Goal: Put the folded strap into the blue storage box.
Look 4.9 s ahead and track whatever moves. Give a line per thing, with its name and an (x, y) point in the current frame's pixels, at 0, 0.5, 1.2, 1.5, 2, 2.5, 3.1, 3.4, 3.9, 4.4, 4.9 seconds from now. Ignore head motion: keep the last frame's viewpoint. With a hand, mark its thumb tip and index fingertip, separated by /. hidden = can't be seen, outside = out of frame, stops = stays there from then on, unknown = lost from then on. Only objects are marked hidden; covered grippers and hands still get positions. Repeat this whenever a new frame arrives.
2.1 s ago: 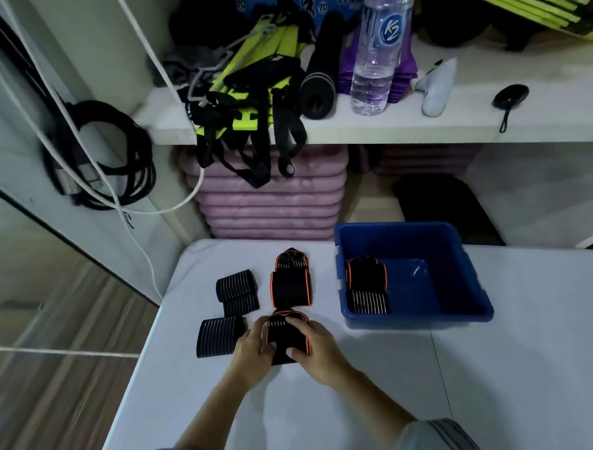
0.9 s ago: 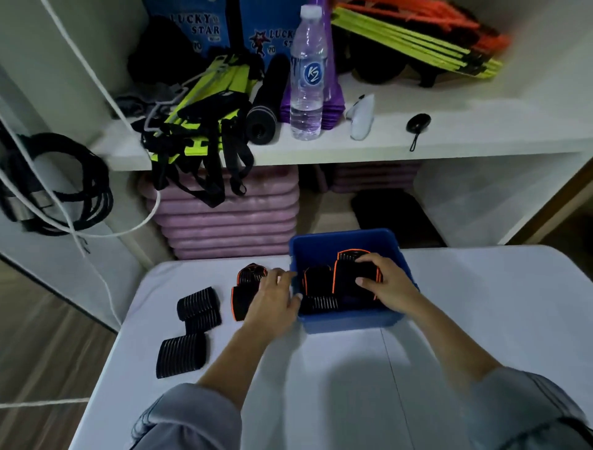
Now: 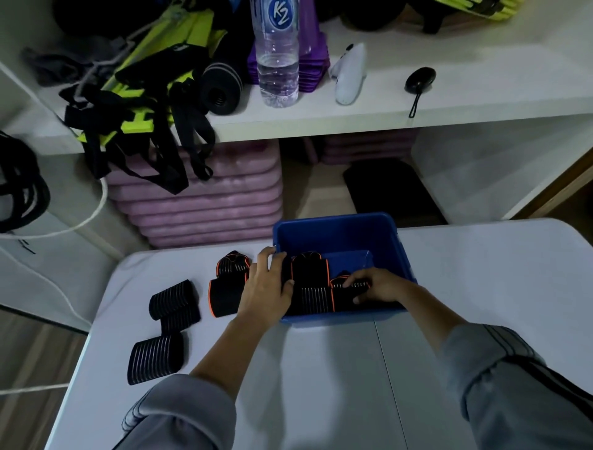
black strap with orange trim: (229, 286) (233, 283) (229, 282) (228, 288) (247, 235) (355, 254) (347, 260) (347, 264) stops
left hand: (290, 279)/(283, 249) (226, 283)/(227, 268) (217, 298)/(215, 275) (216, 301)/(216, 276) (218, 275)/(228, 263) (288, 269)/(286, 244) (286, 271)/(287, 248) (286, 270)/(287, 247) (287, 269)/(285, 245) (164, 336)/(171, 318) (139, 359)/(134, 337)
right hand: (354, 303)/(343, 287) (288, 260)/(280, 254) (224, 289)/(236, 263) (224, 296)/(227, 274) (249, 237)/(245, 213) (355, 258)/(353, 240) (349, 258)/(349, 244) (346, 259)/(347, 249) (342, 270)/(347, 240) (229, 318)/(223, 312) (160, 354)/(176, 326)

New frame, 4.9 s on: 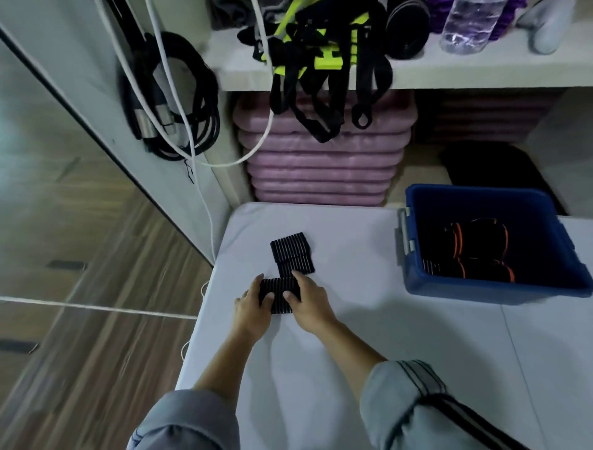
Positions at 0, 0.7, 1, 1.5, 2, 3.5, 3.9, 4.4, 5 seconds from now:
black strap with white stripes: (279, 295) (289, 307) (371, 257) (489, 216) (440, 261) stops
left hand: (268, 292)/(260, 273) (270, 307)/(268, 286) (314, 288)/(315, 268) (413, 242)/(414, 223) (422, 246)/(422, 227) (276, 241)/(270, 252) (279, 255)/(273, 252) (276, 257)/(272, 251) (287, 256)/(278, 245)
right hand: (284, 292)/(294, 271) (290, 306)/(286, 289) (379, 254)/(381, 232) (494, 217)/(500, 193) (448, 257)/(440, 243) (293, 235)/(307, 230) (292, 253)/(304, 236) (290, 254)/(296, 230) (301, 252)/(304, 223)

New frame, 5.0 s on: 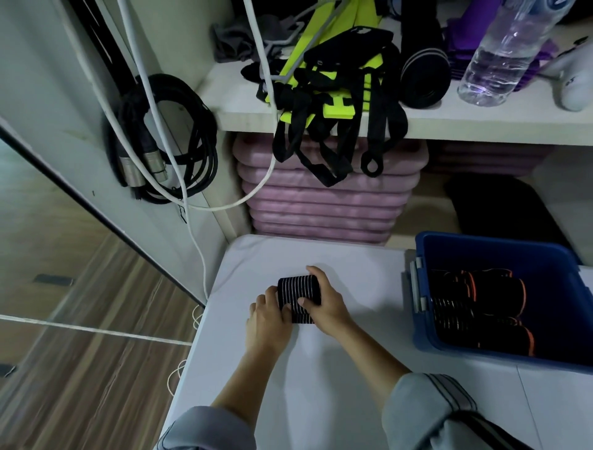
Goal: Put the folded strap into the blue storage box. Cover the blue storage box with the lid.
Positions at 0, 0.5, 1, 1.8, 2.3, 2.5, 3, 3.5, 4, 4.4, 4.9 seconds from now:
black strap with white stripes: (298, 297) (441, 248) (455, 268) (462, 273) hidden hidden hidden hidden hidden hidden hidden
left hand: (284, 304)/(275, 289) (381, 287)/(387, 266) (433, 284)/(428, 258) (451, 270)/(444, 246) outside unknown
right hand: (299, 300)/(304, 267) (450, 247)/(458, 217) (463, 271)/(469, 249) (484, 272)/(484, 251) outside unknown

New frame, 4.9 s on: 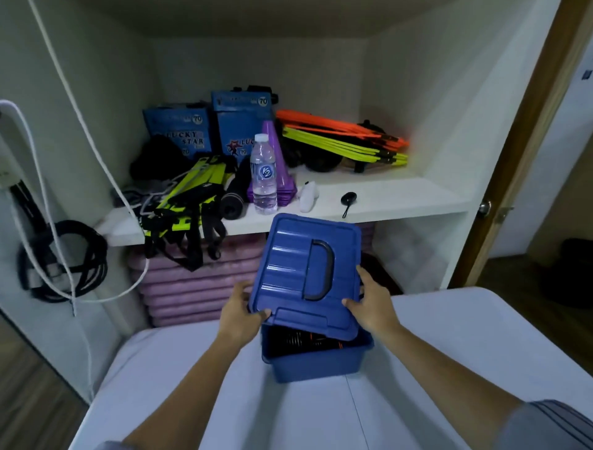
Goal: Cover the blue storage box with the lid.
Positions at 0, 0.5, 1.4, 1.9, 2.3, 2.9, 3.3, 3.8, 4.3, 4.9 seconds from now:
blue lid with black handle: (307, 275) (311, 312) (304, 311) (311, 317) (314, 318) stops
left hand: (269, 312)/(254, 288) (267, 330)/(266, 314) (282, 316)/(270, 300) (294, 328)/(285, 307) (306, 325)/(297, 299) (334, 321)/(319, 295) (334, 320)/(320, 296) (332, 322)/(319, 297) (327, 319)/(319, 298) (281, 318)/(262, 306)
right hand: (344, 299)/(355, 264) (338, 335)/(342, 314) (322, 322)/(332, 297) (332, 321)/(336, 299) (343, 312)/(348, 292) (350, 307)/(362, 295) (356, 300)/(361, 296) (353, 302)/(355, 293) (343, 297)/(348, 287) (301, 314)/(299, 298)

